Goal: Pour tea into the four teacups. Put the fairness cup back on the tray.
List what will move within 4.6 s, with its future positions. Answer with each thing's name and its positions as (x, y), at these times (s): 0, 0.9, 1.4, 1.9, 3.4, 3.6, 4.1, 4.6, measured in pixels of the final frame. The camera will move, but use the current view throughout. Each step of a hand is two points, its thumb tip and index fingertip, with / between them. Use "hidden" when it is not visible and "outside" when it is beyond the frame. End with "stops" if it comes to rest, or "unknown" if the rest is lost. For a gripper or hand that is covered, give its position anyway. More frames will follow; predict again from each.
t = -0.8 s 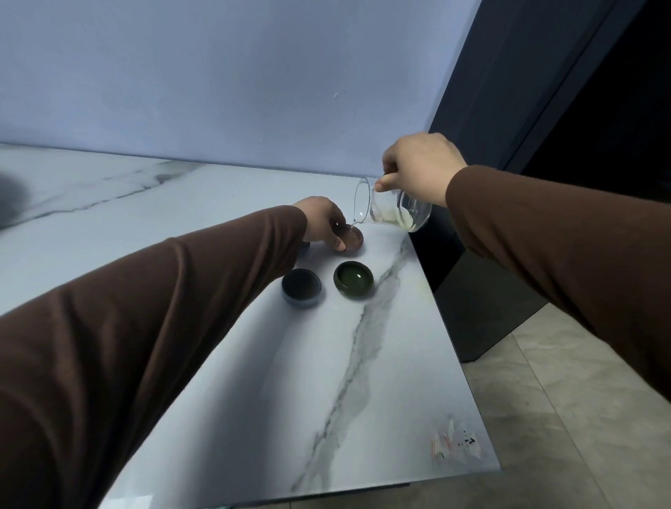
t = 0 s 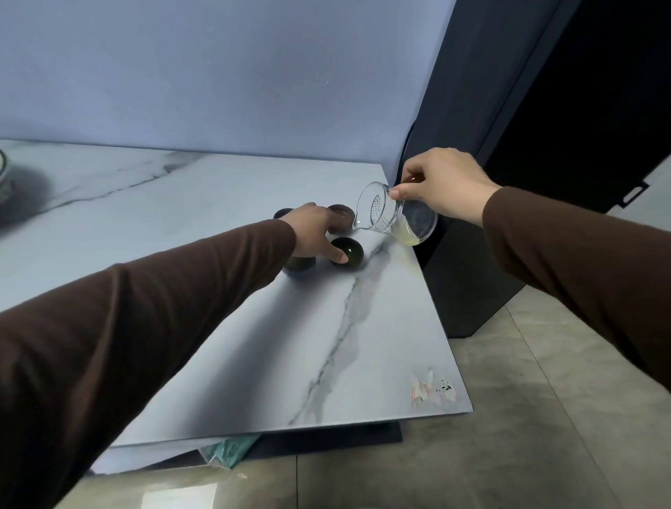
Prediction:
clear glass fairness cup: (398, 214) (376, 222) (369, 217) (362, 216) (384, 211) (346, 196) (259, 169) (103, 95)
left hand: (346, 257)/(346, 229) (346, 266)/(345, 237) (347, 266)/(343, 237) (346, 265)/(343, 235) (321, 241)/(319, 221) (287, 229)/(283, 218) (212, 212)/(212, 202) (28, 148)/(43, 150)
right hand: (386, 191)/(411, 193) (364, 206)/(381, 198) (359, 201)/(372, 194) (356, 202)/(371, 193) (407, 174)/(414, 201) (370, 163)/(375, 190) (280, 152)/(285, 167) (148, 91)/(148, 103)

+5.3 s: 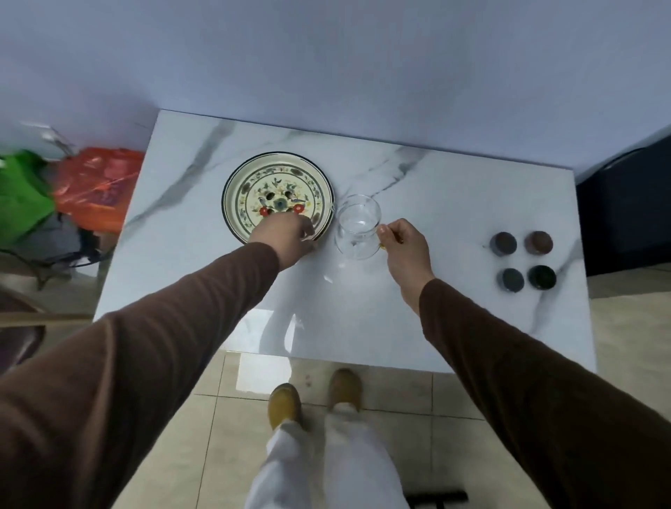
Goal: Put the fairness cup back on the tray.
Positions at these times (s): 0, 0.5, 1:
clear glass fairness cup: (358, 227) (286, 202) (260, 190)
left hand: (314, 243)/(310, 233) (256, 223)/(257, 213) (237, 212)/(238, 206)
right hand: (383, 226)/(385, 242) (308, 203)/(310, 216) (278, 194)/(278, 204)

